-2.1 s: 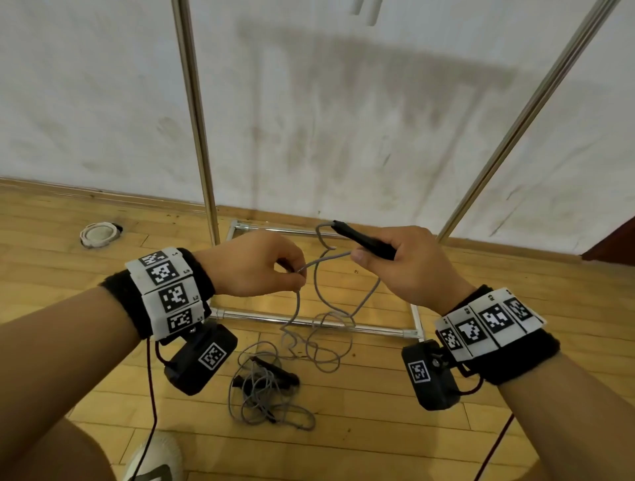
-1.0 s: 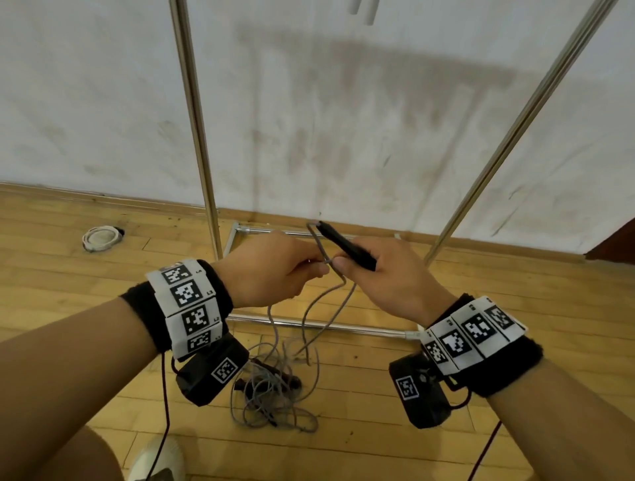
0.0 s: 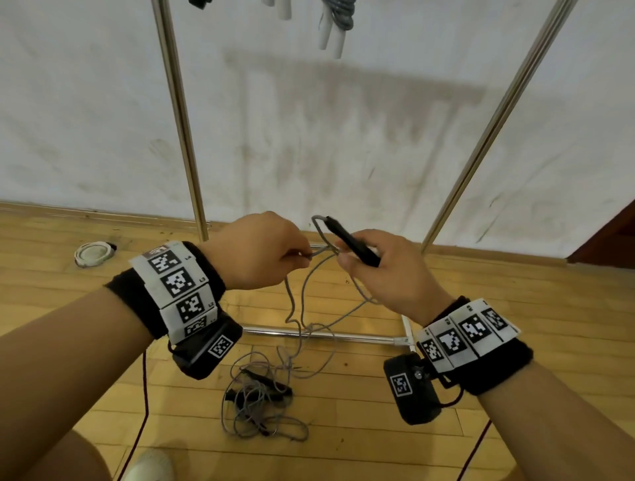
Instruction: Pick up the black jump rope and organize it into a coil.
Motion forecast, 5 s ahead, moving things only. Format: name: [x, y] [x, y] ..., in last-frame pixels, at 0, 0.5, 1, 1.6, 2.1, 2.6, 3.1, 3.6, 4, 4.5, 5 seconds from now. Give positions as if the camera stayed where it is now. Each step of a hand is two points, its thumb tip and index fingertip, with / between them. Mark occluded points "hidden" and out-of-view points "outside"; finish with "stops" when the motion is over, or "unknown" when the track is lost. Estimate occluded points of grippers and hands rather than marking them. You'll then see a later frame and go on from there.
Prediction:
jump rope with black handles and grey cord: [332, 256] [323, 256] [360, 218] [318, 251] [347, 229] [327, 252] [322, 233] [322, 251] [305, 267] [343, 227] [310, 278]
left hand: [310, 256]/[311, 257] [312, 259]/[316, 259] [275, 263]/[285, 268] [301, 243]/[299, 260] [288, 264]/[286, 275] [289, 265]/[287, 281] [285, 271]/[275, 287] [287, 276]/[282, 290] [297, 261]/[294, 275] [269, 269]/[267, 287] [295, 275]/[288, 290]
right hand: [340, 253]/[338, 246] [331, 252]/[335, 257] [380, 206]/[383, 214] [329, 245]/[328, 238] [358, 217]/[360, 226] [346, 241]/[344, 229] [342, 222]/[344, 234] [346, 241]/[345, 232] [308, 265]/[305, 268] [367, 211]/[366, 219] [320, 260]/[315, 258]

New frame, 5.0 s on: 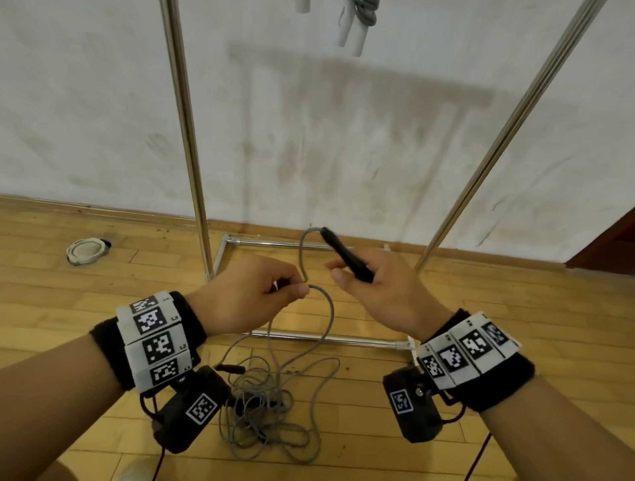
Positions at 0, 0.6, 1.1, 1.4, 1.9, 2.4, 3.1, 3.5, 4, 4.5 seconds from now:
jump rope with black handles and grey cord: [323, 288] [337, 241] [323, 270] [311, 280] [341, 244] [304, 280] [304, 308] [320, 275] [335, 244] [321, 213]
left hand: [309, 285]/[301, 301] [281, 283]/[279, 306] [290, 283]/[288, 304] [307, 278]/[300, 293] [263, 312]/[267, 312] [289, 282]/[287, 272] [320, 271]/[320, 260] [326, 260]/[319, 268] [320, 269]/[323, 275] [297, 239]/[300, 247]
right hand: [334, 269]/[329, 267] [363, 228]/[362, 236] [355, 266]/[353, 260] [314, 280]/[320, 292] [375, 231]/[373, 245] [352, 254]/[340, 254] [302, 297]/[300, 282] [323, 252]/[325, 243] [357, 246]/[363, 234] [365, 237]/[364, 253]

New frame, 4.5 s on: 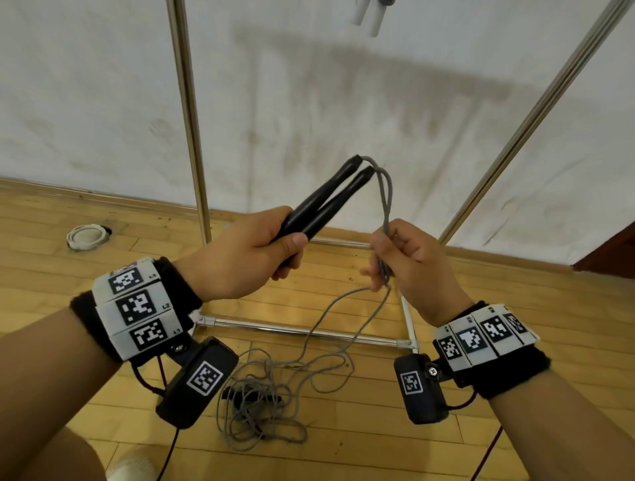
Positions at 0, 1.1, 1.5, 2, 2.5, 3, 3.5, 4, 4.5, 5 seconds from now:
jump rope with black handles and grey cord: [327, 208] [331, 235] [334, 240] [329, 242] [316, 224] [336, 315] [327, 354] [317, 279] [311, 274] [323, 278]
left hand: [302, 235]/[304, 244] [315, 265]/[323, 269] [327, 259]/[318, 281] [318, 261]/[308, 267] [308, 242]/[300, 260] [317, 329]/[299, 340] [316, 364]/[288, 371] [298, 290]/[292, 305] [294, 281]/[289, 296] [312, 293]/[303, 302]
right hand: [373, 235]/[371, 252] [318, 272]/[323, 275] [309, 278]/[310, 303] [310, 300]/[313, 307] [333, 308]/[329, 324] [348, 317]/[349, 325] [304, 315]/[329, 329] [302, 301]/[302, 309] [307, 280]/[297, 302] [322, 310]/[312, 328]

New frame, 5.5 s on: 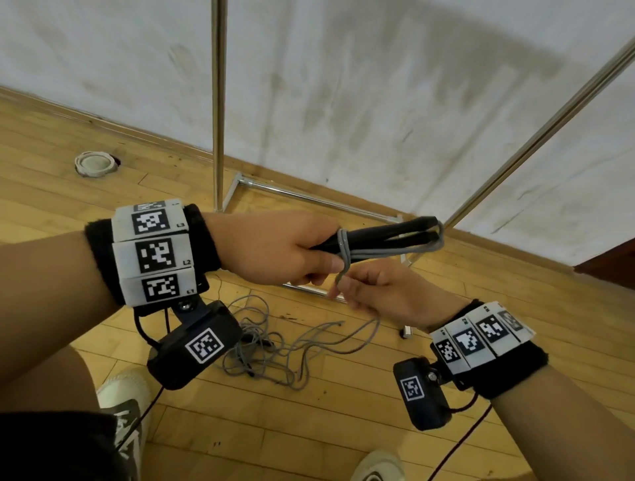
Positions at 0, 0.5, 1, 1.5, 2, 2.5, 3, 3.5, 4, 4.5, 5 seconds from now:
jump rope with black handles and grey cord: [365, 242] [349, 308] [331, 286] [341, 225] [359, 236] [357, 253] [345, 304] [330, 268] [345, 220] [356, 249] [352, 305]
left hand: [343, 260]/[332, 270] [326, 318]/[310, 316] [304, 290]/[296, 289] [326, 238]/[316, 241] [339, 247]/[327, 251] [332, 265]/[323, 268] [323, 311]/[308, 308] [311, 278]/[302, 274] [333, 234]/[320, 239] [334, 262]/[320, 265] [329, 312]/[312, 311]
right hand: [334, 278]/[332, 303] [333, 288]/[342, 302] [333, 261]/[336, 284] [333, 241]/[327, 264] [344, 278]/[337, 278] [340, 275]/[323, 282] [335, 274]/[350, 287] [342, 252]/[350, 275] [345, 249]/[339, 263] [342, 281]/[336, 270] [346, 296]/[352, 303]

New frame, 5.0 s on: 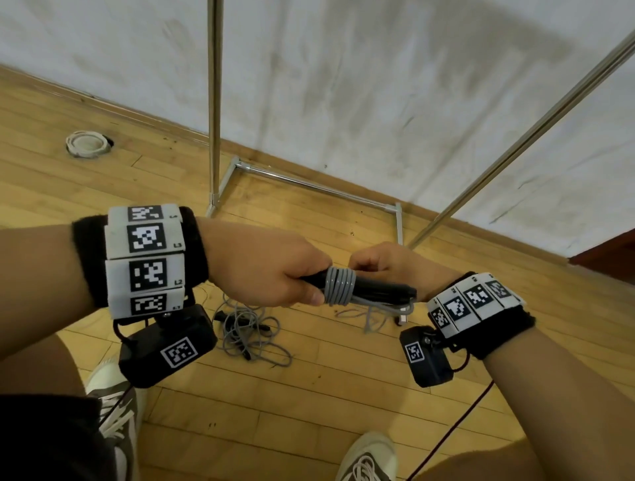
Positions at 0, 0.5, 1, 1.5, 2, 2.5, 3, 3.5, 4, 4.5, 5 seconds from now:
jump rope with black handles and grey cord: [349, 288] [331, 286] [332, 233] [333, 221] [335, 203] [342, 214] [350, 238] [340, 279] [326, 240] [344, 214] [344, 241]
left hand: [326, 294]/[308, 292] [309, 291]/[297, 289] [314, 245]/[306, 235] [315, 231]/[306, 224] [316, 215]/[305, 214] [323, 227]/[308, 229] [327, 246]/[313, 247] [317, 286]/[301, 284] [308, 248]/[297, 246] [325, 223]/[313, 230] [318, 248]/[301, 253]
right hand: [343, 280]/[349, 287] [344, 259]/[354, 273] [349, 232]/[347, 253] [358, 203]/[338, 236] [351, 220]/[334, 223] [344, 236]/[339, 279] [335, 265]/[328, 271] [346, 253]/[355, 263] [360, 222]/[357, 246] [354, 242]/[346, 244] [349, 277]/[339, 274]

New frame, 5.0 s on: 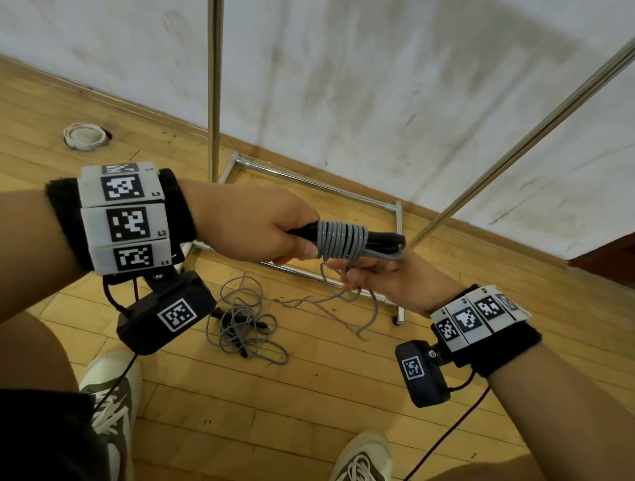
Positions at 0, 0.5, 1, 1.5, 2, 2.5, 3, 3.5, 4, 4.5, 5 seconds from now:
jump rope with black handles and grey cord: [343, 240] [334, 286] [321, 255] [343, 204] [349, 219] [340, 270] [324, 267] [344, 219] [346, 206] [347, 221] [334, 282]
left hand: [316, 246]/[298, 251] [306, 289]/[290, 290] [298, 262]/[285, 260] [324, 218]/[312, 225] [325, 234]/[315, 241] [313, 279]/[298, 282] [298, 275]/[287, 271] [321, 234]/[305, 235] [322, 221]/[309, 225] [321, 235]/[308, 241] [303, 288]/[287, 289]
right hand: [348, 276]/[337, 273] [344, 268]/[340, 267] [358, 241]/[356, 243] [363, 224]/[372, 231] [364, 240]/[356, 246] [360, 271]/[354, 265] [363, 235]/[361, 266] [369, 228]/[361, 251] [377, 238]/[358, 233] [370, 250]/[353, 253] [354, 273]/[370, 283]

